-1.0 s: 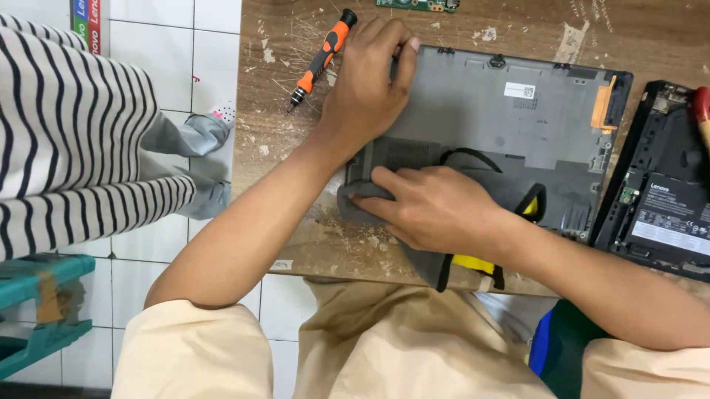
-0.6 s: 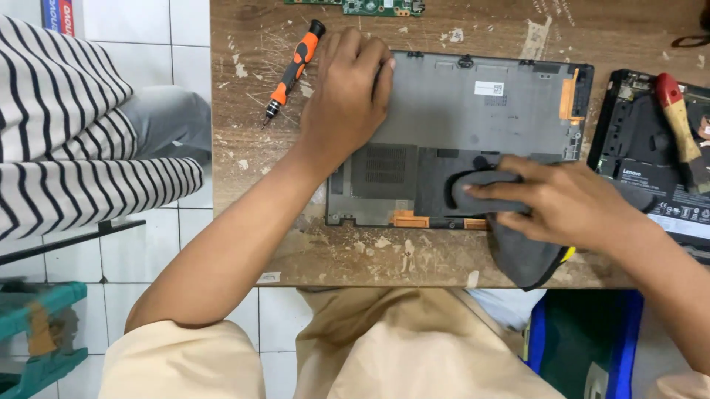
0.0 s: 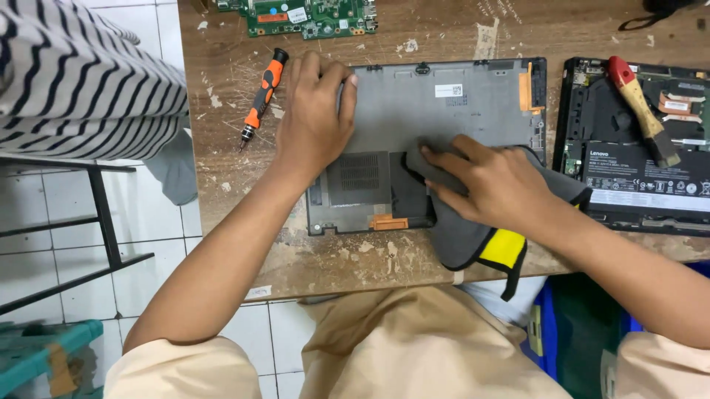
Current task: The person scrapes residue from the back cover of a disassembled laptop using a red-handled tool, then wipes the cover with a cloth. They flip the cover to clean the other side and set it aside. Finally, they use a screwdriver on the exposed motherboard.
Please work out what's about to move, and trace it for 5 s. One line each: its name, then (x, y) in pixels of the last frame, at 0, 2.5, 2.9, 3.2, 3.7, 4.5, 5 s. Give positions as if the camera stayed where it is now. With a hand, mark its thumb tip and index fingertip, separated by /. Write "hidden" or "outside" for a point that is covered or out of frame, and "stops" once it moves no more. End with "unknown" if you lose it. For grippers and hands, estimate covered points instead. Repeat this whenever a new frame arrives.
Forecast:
laptop back cover: (427, 146) (440, 135) (440, 135) (440, 135) (440, 135) (420, 136) (423, 143)
grey and yellow cloth: (483, 222) (510, 203) (512, 202) (509, 203) (507, 204) (495, 160) (434, 153)
right hand: (436, 186)/(426, 151) (462, 186)/(438, 168) (463, 184)/(438, 166) (461, 185)/(436, 167) (460, 187)/(432, 163) (486, 109)/(485, 75) (371, 112)/(365, 87)

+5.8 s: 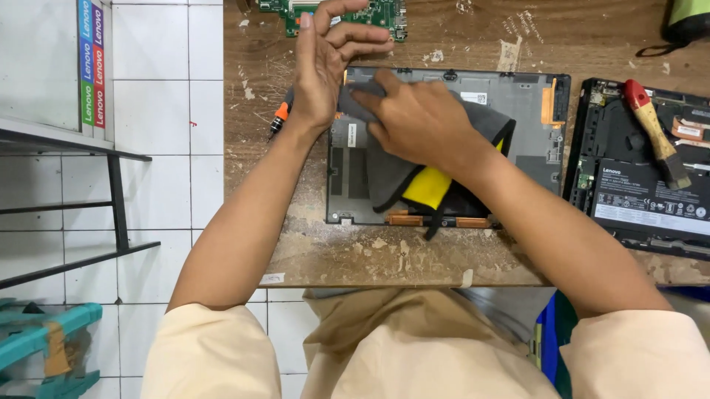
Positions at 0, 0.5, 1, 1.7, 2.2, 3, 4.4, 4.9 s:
laptop back cover: (446, 149) (444, 150) (447, 148) (450, 142) (446, 146) (449, 146) (460, 138) (460, 141)
grey and yellow cloth: (422, 164) (415, 165) (427, 159) (484, 237) (531, 207) (520, 243) (493, 205) (477, 248)
left hand: (305, 27)/(363, 8) (297, 22)/(358, 6) (309, 25)/(369, 14) (402, 69)/(405, 53) (408, 80)/(409, 61) (417, 99)/(416, 73) (408, 68)/(416, 66) (403, 75)/(417, 68)
right hand: (369, 126)/(353, 97) (366, 131)/(351, 103) (378, 117)/(362, 83) (433, 221)/(400, 191) (521, 168)/(519, 135) (537, 226)/(539, 183) (500, 166)/(499, 127) (468, 209)/(440, 177)

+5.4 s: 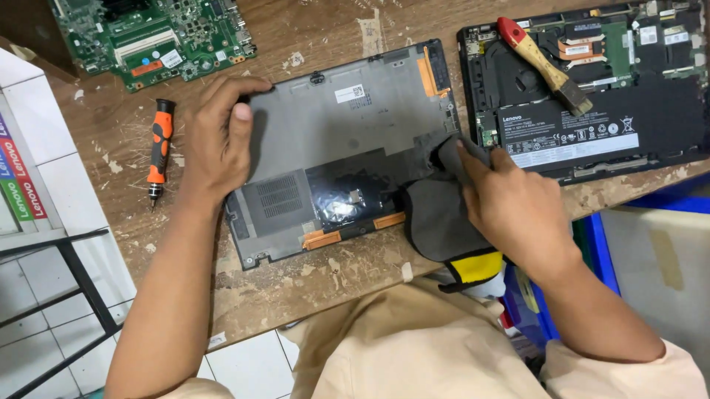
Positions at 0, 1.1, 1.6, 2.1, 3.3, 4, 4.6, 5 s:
laptop back cover: (342, 153) (342, 150) (336, 151) (322, 155) (340, 158) (345, 81) (334, 179) (325, 173)
grey and yellow cloth: (455, 219) (453, 230) (445, 227) (417, 212) (500, 254) (497, 246) (512, 251) (545, 240)
left hand: (239, 111)/(269, 90) (245, 109)/(269, 89) (235, 108)/(266, 88) (222, 103)/(258, 91) (274, 95)/(264, 79) (198, 133)/(188, 131) (295, 274)/(308, 266) (299, 266)/(309, 261)
right hand: (467, 186)/(458, 147) (440, 188)/(433, 152) (416, 195)/(370, 210) (360, 201)/(329, 220) (492, 222)/(465, 187) (493, 215)/(469, 188) (494, 211)/(491, 183) (538, 199)/(520, 177)

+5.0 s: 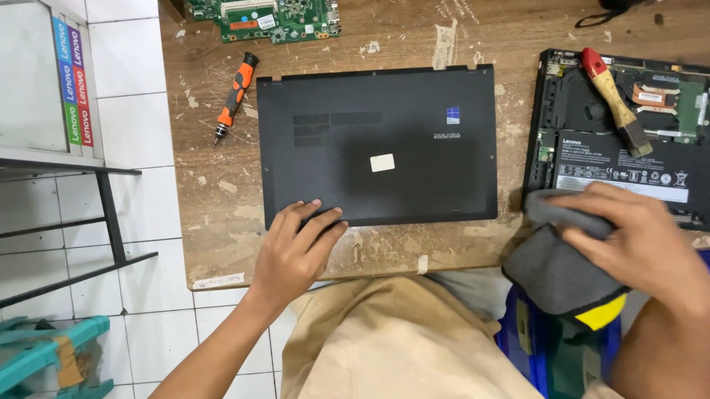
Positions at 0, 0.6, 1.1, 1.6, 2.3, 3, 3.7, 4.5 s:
grey and yellow cloth: (564, 264) (422, 152) (337, 156) (422, 131) (455, 139) (327, 140) (319, 151) (334, 169)
orange and black screwdriver: (235, 96) (235, 96) (235, 96) (235, 96) (235, 96) (235, 96) (235, 96) (225, 74)
left hand: (332, 224)/(341, 224) (332, 191)/(291, 141) (328, 203)/(272, 138) (334, 190)/(275, 138) (336, 193)/(278, 138) (335, 195)/(288, 163) (336, 206)/(283, 160) (233, 160)/(246, 90)
right hand: (565, 223)/(553, 200) (423, 128)/(439, 76) (277, 129)/(246, 104) (442, 93)/(409, 66) (475, 108)/(479, 68) (291, 111)/(266, 86) (283, 123)/(261, 111) (300, 148)/(276, 130)

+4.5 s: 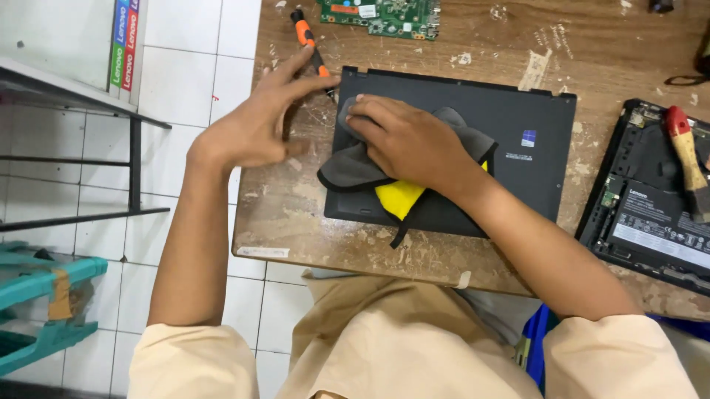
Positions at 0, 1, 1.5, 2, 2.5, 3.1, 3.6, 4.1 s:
laptop back cover: (449, 155) (458, 141) (467, 129) (459, 129) (459, 128) (451, 133) (464, 124) (467, 125)
grey and yellow cloth: (397, 168) (415, 248) (477, 246) (453, 228) (544, 177) (509, 169) (439, 190) (452, 186)
left hand: (304, 139)/(339, 74) (366, 74)/(372, 64) (404, 82)/(412, 56) (469, 81)/(473, 48) (467, 82)/(470, 47) (467, 87)/(469, 56) (453, 33)/(469, 37) (450, 28)/(467, 33)
right hand: (369, 142)/(351, 119) (391, 224)/(370, 215) (485, 214)/(471, 195) (462, 194)/(442, 169) (583, 143)/(581, 112) (528, 132)/(523, 103) (429, 151)/(407, 125) (432, 160)/(434, 117)

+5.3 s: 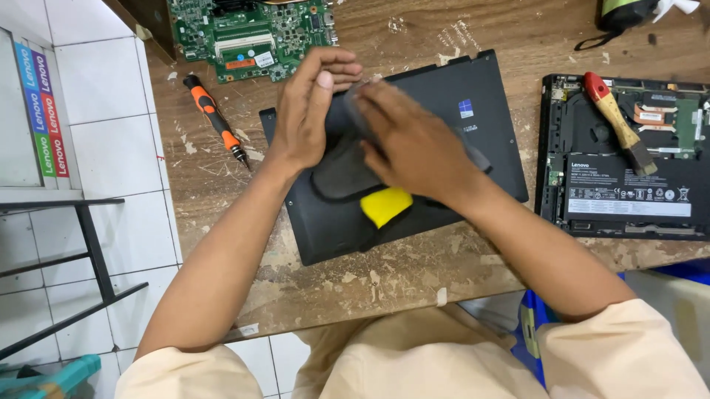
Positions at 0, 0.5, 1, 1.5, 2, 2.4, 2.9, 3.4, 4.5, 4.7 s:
grey and yellow cloth: (375, 166) (439, 229) (460, 205) (464, 167) (443, 225) (456, 242) (484, 218) (379, 229) (352, 190) (387, 228)
left hand: (329, 74)/(352, 59) (381, 103)/(373, 83) (389, 107)/(374, 88) (391, 109)/(377, 87) (389, 109)/(375, 89) (390, 107)/(376, 88) (389, 106)/(375, 88) (386, 104)/(376, 90) (239, 61)/(289, 57) (262, 56)/(303, 57)
right hand: (363, 143)/(356, 98) (421, 220)/(420, 157) (461, 188)/(494, 138) (477, 128)/(494, 91) (459, 200)/(462, 152) (483, 220)/(484, 170) (505, 193)/(511, 148) (350, 220)/(360, 152) (337, 173)/(303, 135) (370, 217)/(323, 190)

